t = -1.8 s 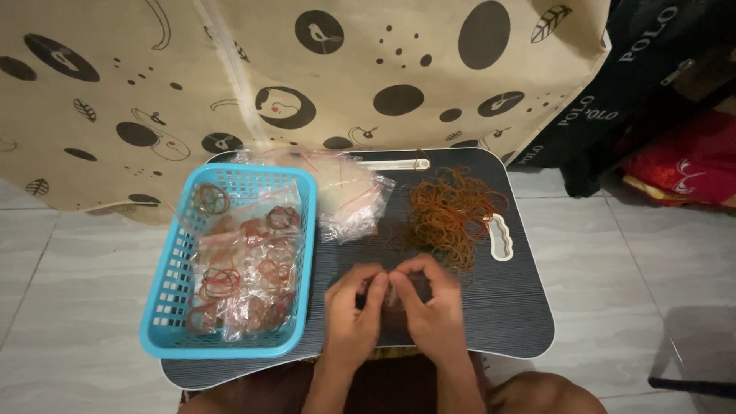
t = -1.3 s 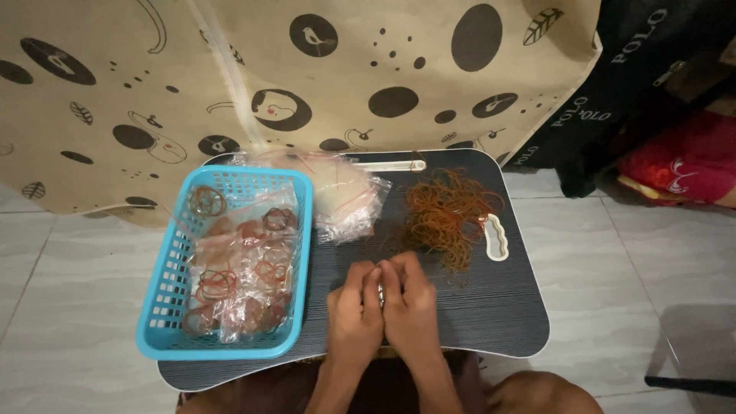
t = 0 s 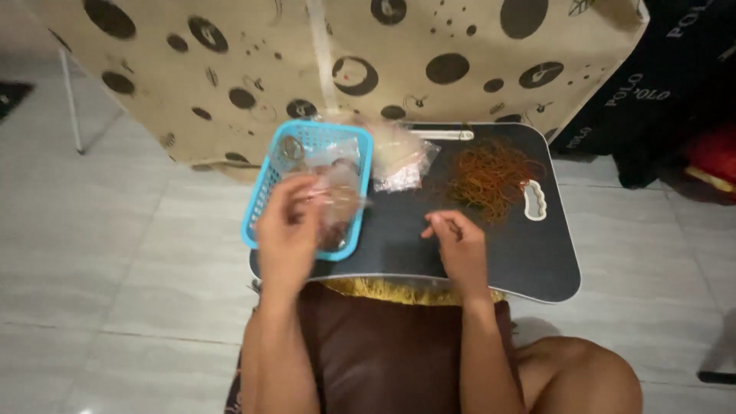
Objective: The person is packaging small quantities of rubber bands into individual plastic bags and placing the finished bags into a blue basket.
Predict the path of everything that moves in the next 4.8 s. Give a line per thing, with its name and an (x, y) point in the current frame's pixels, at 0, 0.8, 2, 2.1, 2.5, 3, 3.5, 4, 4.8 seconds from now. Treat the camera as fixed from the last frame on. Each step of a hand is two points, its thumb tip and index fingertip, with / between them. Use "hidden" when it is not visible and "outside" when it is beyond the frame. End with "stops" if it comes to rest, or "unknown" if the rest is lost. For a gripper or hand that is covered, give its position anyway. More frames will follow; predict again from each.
small clear zip bag of rubber bands: (336, 198) (330, 225) stops
small clear zip bag: hidden (414, 182) (409, 198) (407, 201) (407, 202) (411, 223) (411, 221) (437, 256) (404, 255)
brown cushion with yellow fringe: (385, 351) (385, 351) (385, 351) (385, 351) (385, 351) (385, 351) (390, 371) outside (392, 402)
left hand: (320, 199)/(314, 176) (426, 220)/(430, 215) (405, 209)/(403, 206) (407, 210)/(406, 206) (401, 207)/(406, 203) (412, 212)/(415, 212) (407, 230)/(413, 233) (428, 271)/(433, 270) (406, 255)/(405, 256)
right hand: (435, 216)/(429, 216) (416, 193)/(424, 185) (428, 203)/(425, 209) (426, 204)/(420, 212) (415, 216)/(428, 205) (417, 213)/(417, 213) (405, 319)/(423, 315) (422, 400)/(439, 379) (418, 311)/(431, 306)

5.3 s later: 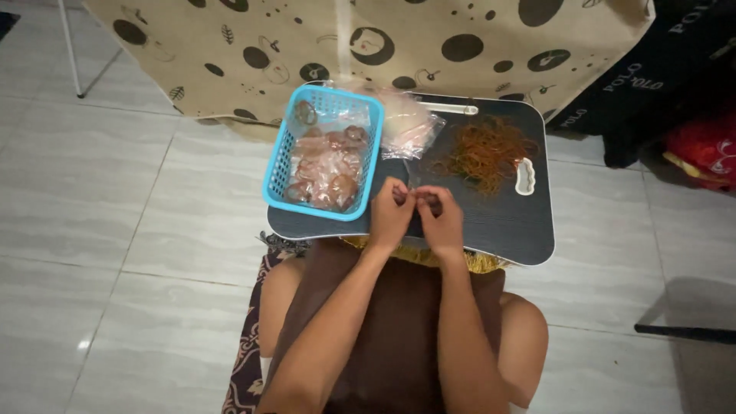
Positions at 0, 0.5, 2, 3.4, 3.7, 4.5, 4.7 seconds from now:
small clear zip bag: (405, 184) (406, 191) (424, 200) (422, 175) (427, 181) stops
orange-brown rubber band: hidden hidden hidden (502, 165) (474, 181) (432, 184) (427, 177)
left hand: (412, 193)/(406, 195) (409, 197)/(404, 202) (428, 204)/(427, 191) (436, 175)/(430, 160) (445, 184)/(433, 178) (439, 192)/(436, 188) (441, 182)/(430, 183)
right hand: (419, 200)/(418, 190) (411, 208)/(414, 192) (438, 191)/(442, 190) (504, 177)/(506, 179) (481, 180)/(482, 179) (435, 207)/(428, 208) (443, 196)/(424, 184)

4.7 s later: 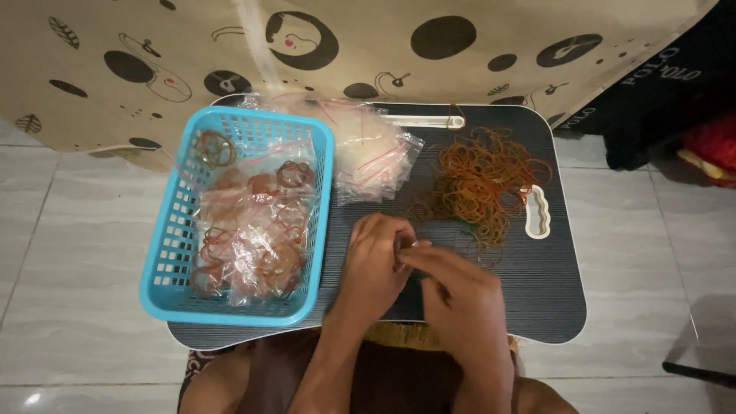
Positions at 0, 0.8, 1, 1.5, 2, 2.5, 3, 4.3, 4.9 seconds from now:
small clear zip bag: (404, 247) (402, 242) (401, 241) (392, 233) (402, 246) (404, 244) (400, 243) stops
orange-brown rubber band: hidden (472, 211) (479, 211) (425, 228) (404, 240) (404, 239) hidden hidden hidden
left hand: (427, 245)/(410, 246) (426, 242)/(412, 236) (427, 240)/(412, 233) (410, 231)/(404, 221) (400, 248)/(415, 240) (405, 249)/(417, 239) (419, 241)/(417, 242) (420, 232)/(410, 226) (422, 236)/(411, 230)
right hand: (433, 274)/(402, 259) (467, 212)/(480, 209) (471, 210)/(480, 211) (436, 236)/(427, 234) (416, 261)/(394, 250) (406, 249)/(406, 242) (397, 254)/(391, 255) (498, 221)/(495, 219) (498, 221)/(502, 216)

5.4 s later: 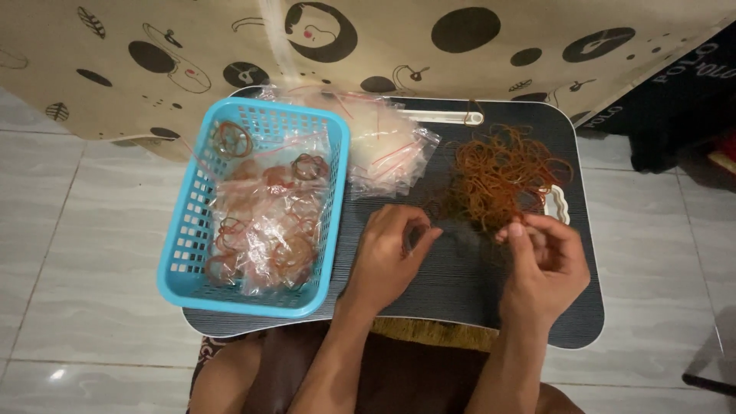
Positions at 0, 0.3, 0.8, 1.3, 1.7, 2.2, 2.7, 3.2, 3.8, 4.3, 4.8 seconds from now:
small clear zip bag: (414, 235) (415, 234) (415, 235) (416, 235) (417, 235) (419, 238) (427, 242) (429, 242) (416, 235) (429, 236) (424, 245)
orange-brown rubber band: (511, 227) (517, 223) (514, 215) (495, 221) (489, 222) (483, 225) (457, 233) (454, 240) (483, 237) (474, 238) (426, 238)
left hand: (438, 234)/(428, 227) (439, 232)/(429, 227) (441, 233)/(429, 228) (442, 234)/(430, 228) (441, 234)/(430, 229) (443, 237)/(435, 229) (454, 244)/(445, 234) (451, 240)/(460, 222) (442, 230)/(449, 215) (449, 240)/(445, 215) (438, 241)/(443, 232)
right hand: (515, 221)/(529, 216) (534, 223)/(537, 222) (540, 222)/(527, 227) (504, 221)/(514, 226) (493, 223)/(505, 222) (489, 225)/(500, 212) (467, 232)/(469, 225) (458, 239)/(467, 232) (499, 224)/(504, 231) (483, 234)/(497, 227) (451, 252)/(430, 238)

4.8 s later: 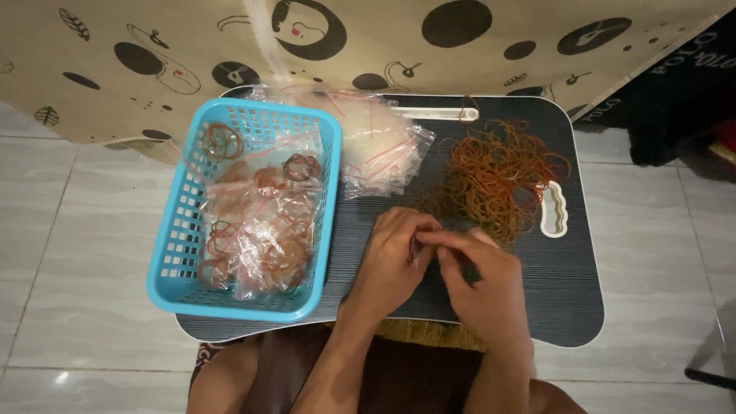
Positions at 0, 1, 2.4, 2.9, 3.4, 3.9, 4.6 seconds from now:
red-orange rubber band: hidden hidden hidden (512, 208) (524, 202) (448, 235) (414, 238)
left hand: (432, 240)/(437, 232) (443, 241)/(435, 237) (427, 241)/(432, 230) (441, 231)/(429, 228) (445, 234)/(432, 230) (443, 241)/(437, 235) (423, 241)/(429, 236)
right hand: (444, 252)/(423, 238) (446, 245)/(449, 239) (445, 263)/(420, 232) (500, 216)/(518, 218) (519, 221)/(531, 223) (465, 230)/(476, 231) (416, 253)/(412, 245)

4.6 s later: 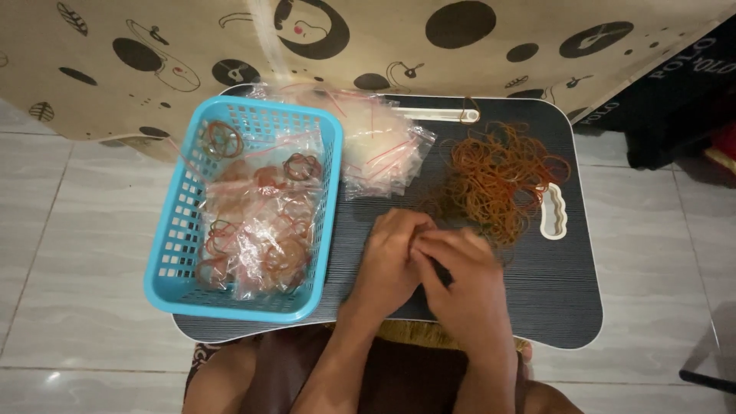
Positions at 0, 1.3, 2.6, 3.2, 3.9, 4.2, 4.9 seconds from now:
small clear zip bag: (417, 244) (414, 236) (417, 238) (425, 244) (431, 257) (434, 259) (439, 259)
orange-brown rubber band: hidden hidden (473, 236) (431, 236) hidden hidden hidden
left hand: (425, 241)/(431, 236) (435, 232)/(430, 227) (443, 232)/(434, 228) (431, 243)/(436, 233) (438, 258)/(444, 258) (437, 264)/(458, 243) (440, 259)/(461, 238)
right hand: (418, 253)/(413, 245) (455, 238)/(456, 230) (483, 228)/(485, 225) (446, 239)/(434, 236) (451, 283)/(438, 280) (444, 279)/(439, 284) (449, 283)/(443, 288)

